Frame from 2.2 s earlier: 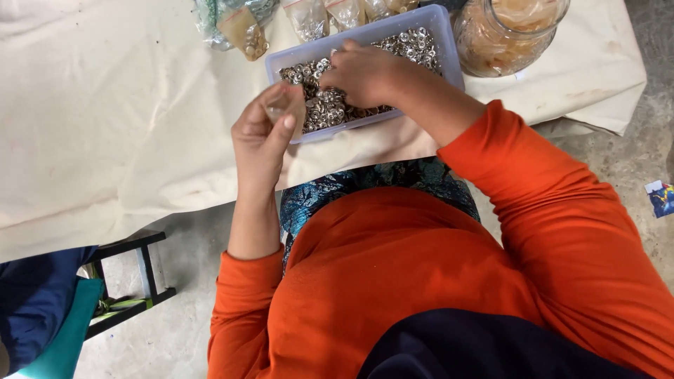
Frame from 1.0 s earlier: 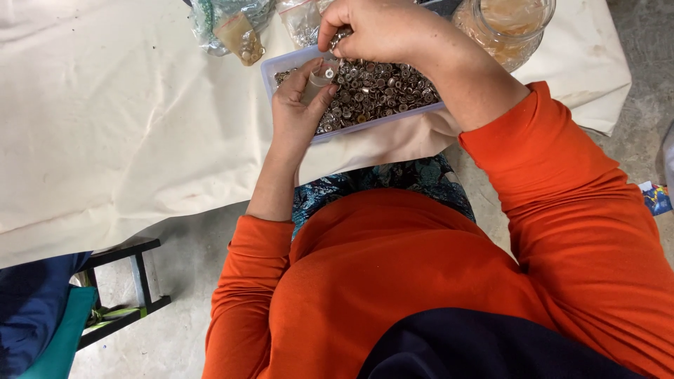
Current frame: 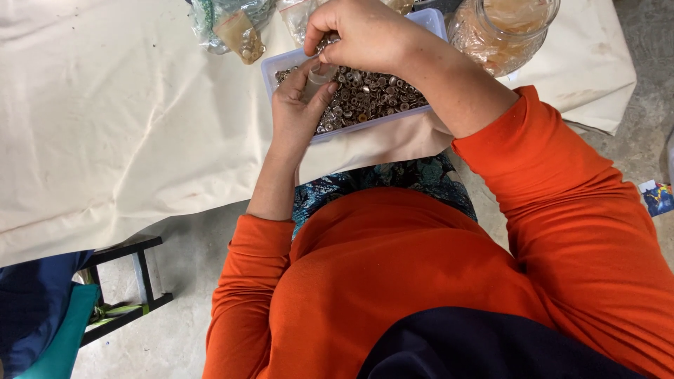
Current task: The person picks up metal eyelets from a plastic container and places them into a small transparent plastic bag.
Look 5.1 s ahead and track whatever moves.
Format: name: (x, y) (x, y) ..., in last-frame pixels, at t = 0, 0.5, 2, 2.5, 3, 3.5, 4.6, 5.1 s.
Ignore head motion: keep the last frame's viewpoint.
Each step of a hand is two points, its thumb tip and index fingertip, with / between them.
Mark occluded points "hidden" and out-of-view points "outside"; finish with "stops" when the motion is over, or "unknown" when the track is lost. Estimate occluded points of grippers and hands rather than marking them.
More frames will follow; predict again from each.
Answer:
right hand: (327, 57)/(311, 51) (332, 59)/(314, 54) (351, 51)/(341, 54) (362, 83)/(352, 76) (338, 54)/(326, 56) (329, 52)/(319, 51) (332, 53)/(316, 58) (320, 51)/(307, 44)

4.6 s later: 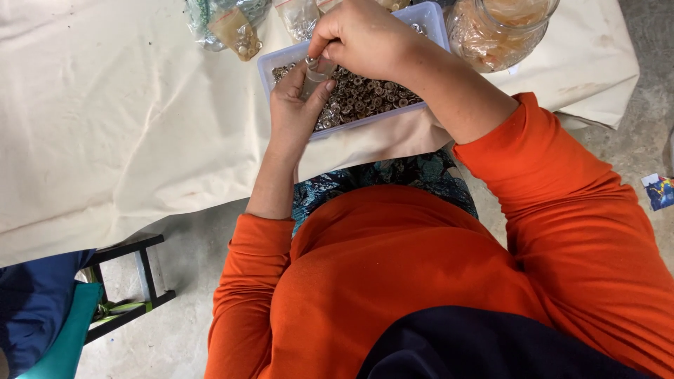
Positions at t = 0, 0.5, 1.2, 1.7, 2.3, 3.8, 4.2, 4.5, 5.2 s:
left hand: (333, 81)/(325, 60) (332, 82)/(326, 61) (327, 81)/(316, 55) (328, 81)/(316, 55) (329, 82)/(317, 55) (329, 82)/(319, 57) (320, 80)/(307, 54) (323, 83)/(311, 59) (326, 85)/(314, 59)
right hand: (329, 49)/(313, 54) (317, 46)/(304, 39) (377, 64)/(377, 52) (351, 89)/(336, 90) (340, 51)/(321, 47) (319, 48)/(301, 57) (368, 114)/(373, 86) (363, 91)/(347, 91) (342, 45)/(338, 37)

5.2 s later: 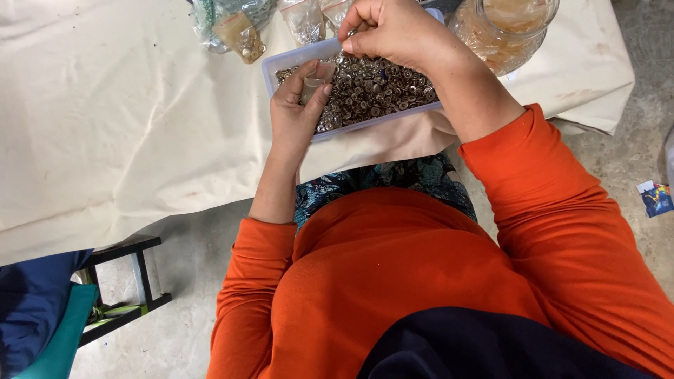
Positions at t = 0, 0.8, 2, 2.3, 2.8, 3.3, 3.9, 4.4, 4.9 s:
pinch of metal eyelets: hidden hidden hidden (359, 57) (332, 48) (328, 45) (325, 32) hidden hidden
left hand: (328, 87)/(317, 61) (329, 86)/(319, 60) (325, 86)/(315, 62) (327, 85)/(316, 61) (328, 87)/(318, 61) (328, 84)/(319, 60) (328, 86)/(316, 62) (324, 87)/(318, 60) (313, 89)/(306, 53)
right hand: (344, 47)/(340, 40) (324, 59)/(315, 56) (359, 115)/(328, 89) (356, 68)/(349, 66) (330, 59)/(318, 57) (325, 59)/(312, 55) (318, 49)/(309, 42) (340, 74)/(331, 77) (327, 77)/(335, 77)

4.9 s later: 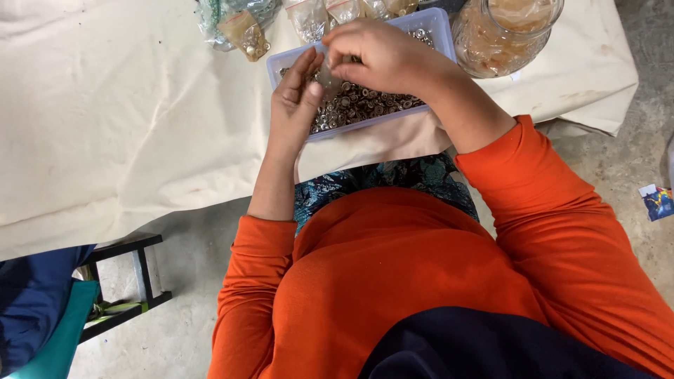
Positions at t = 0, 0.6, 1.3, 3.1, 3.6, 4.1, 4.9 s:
small clear zip bag: (327, 76) (326, 81) (239, 40) (233, 40) stops
small clear zip bag: hidden hidden hidden outside (345, 106) (331, 119) (341, 143)
left hand: (319, 85)/(311, 49) (343, 101)/(339, 91) (264, 67)/(258, 54) (358, 109)/(354, 72) (322, 120)/(334, 132) (340, 121)/(342, 113) (350, 141)/(354, 134)
right hand: (333, 74)/(340, 73) (341, 77)/(308, 60) (354, 72)/(342, 37) (519, 9)/(502, 18) (389, 109)/(388, 86) (386, 108)/(376, 90) (358, 143)/(356, 131)

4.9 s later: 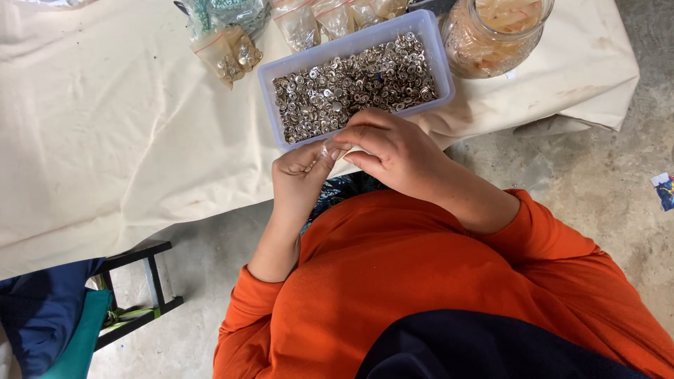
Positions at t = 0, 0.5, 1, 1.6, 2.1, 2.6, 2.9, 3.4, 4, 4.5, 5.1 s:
small clear zip bag: (329, 154) (338, 178) (341, 190) (346, 189) (328, 175) (294, 155) (284, 113) (295, 90) (308, 83) stops
pinch of metal eyelets: hidden hidden hidden hidden hidden hidden hidden (352, 63) (329, 51) (330, 50) (323, 56)
left hand: (339, 151)/(343, 144) (333, 164)/(350, 164) (340, 185)/(352, 170) (352, 202)/(369, 169) (336, 195)/(344, 163) (286, 165)/(307, 139) (288, 126)/(281, 84) (305, 101)/(294, 70) (318, 94)/(306, 67) stops
right hand: (345, 154)/(342, 143) (348, 155)/(344, 158) (346, 173)/(345, 173) (348, 204)/(355, 203) (335, 186)/(344, 191) (329, 112)/(306, 104) (352, 108)/(316, 113) (348, 77)/(337, 67) (329, 65)/(316, 56) (326, 58)/(316, 49) (321, 61)/(306, 57)

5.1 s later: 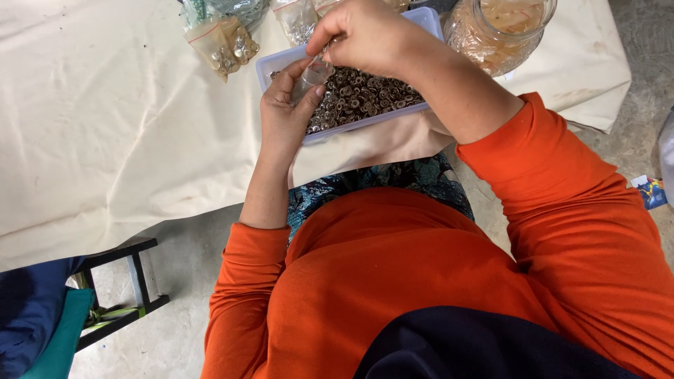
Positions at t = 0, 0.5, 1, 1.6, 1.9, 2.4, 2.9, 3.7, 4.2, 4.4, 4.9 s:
pinch of metal eyelets: hidden hidden hidden hidden hidden hidden hidden (345, 40) (322, 42) (321, 47) (332, 44)
left hand: (322, 88)/(311, 60) (322, 87)/(311, 61) (315, 84)/(303, 62) (319, 76)/(308, 56) (319, 75)/(308, 55) (322, 73)/(311, 55) (309, 68)/(301, 51) (317, 83)/(310, 67) (321, 85)/(311, 64) stops
right hand: (325, 55)/(310, 51) (298, 42)/(279, 31) (363, 104)/(348, 78) (299, 155)/(290, 135) (296, 186)/(287, 173) (315, 206)/(313, 199) (368, 97)/(356, 84) (340, 46)/(329, 33) (319, 51)/(305, 46) (321, 56)/(301, 51) (324, 52)/(308, 49)

